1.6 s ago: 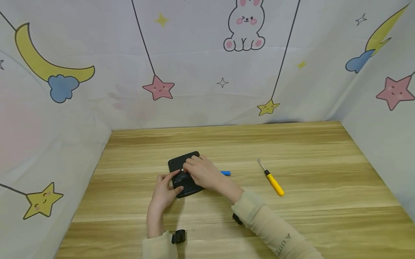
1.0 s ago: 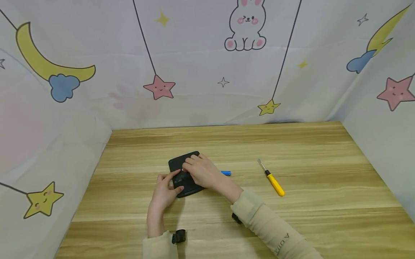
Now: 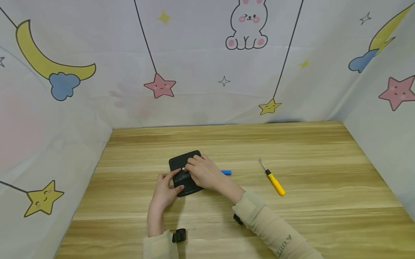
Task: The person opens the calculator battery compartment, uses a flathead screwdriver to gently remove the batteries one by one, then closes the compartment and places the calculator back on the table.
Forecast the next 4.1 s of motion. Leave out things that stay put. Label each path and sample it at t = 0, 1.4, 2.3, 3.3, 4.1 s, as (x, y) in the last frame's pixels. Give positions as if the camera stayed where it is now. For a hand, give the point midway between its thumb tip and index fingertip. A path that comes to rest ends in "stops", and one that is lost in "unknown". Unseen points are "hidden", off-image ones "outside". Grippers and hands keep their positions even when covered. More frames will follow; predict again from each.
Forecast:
right hand: (184, 171) (186, 173) (198, 168) (198, 166) (198, 164)

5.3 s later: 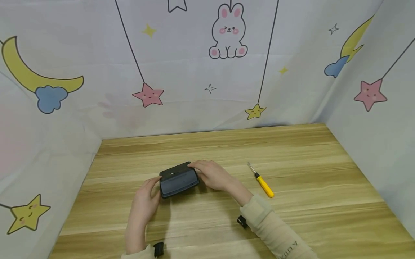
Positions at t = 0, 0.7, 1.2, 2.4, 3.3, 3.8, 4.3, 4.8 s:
black calculator: (178, 180) (178, 180) (176, 175) (179, 176) (178, 173) (178, 171) (179, 174) (180, 176)

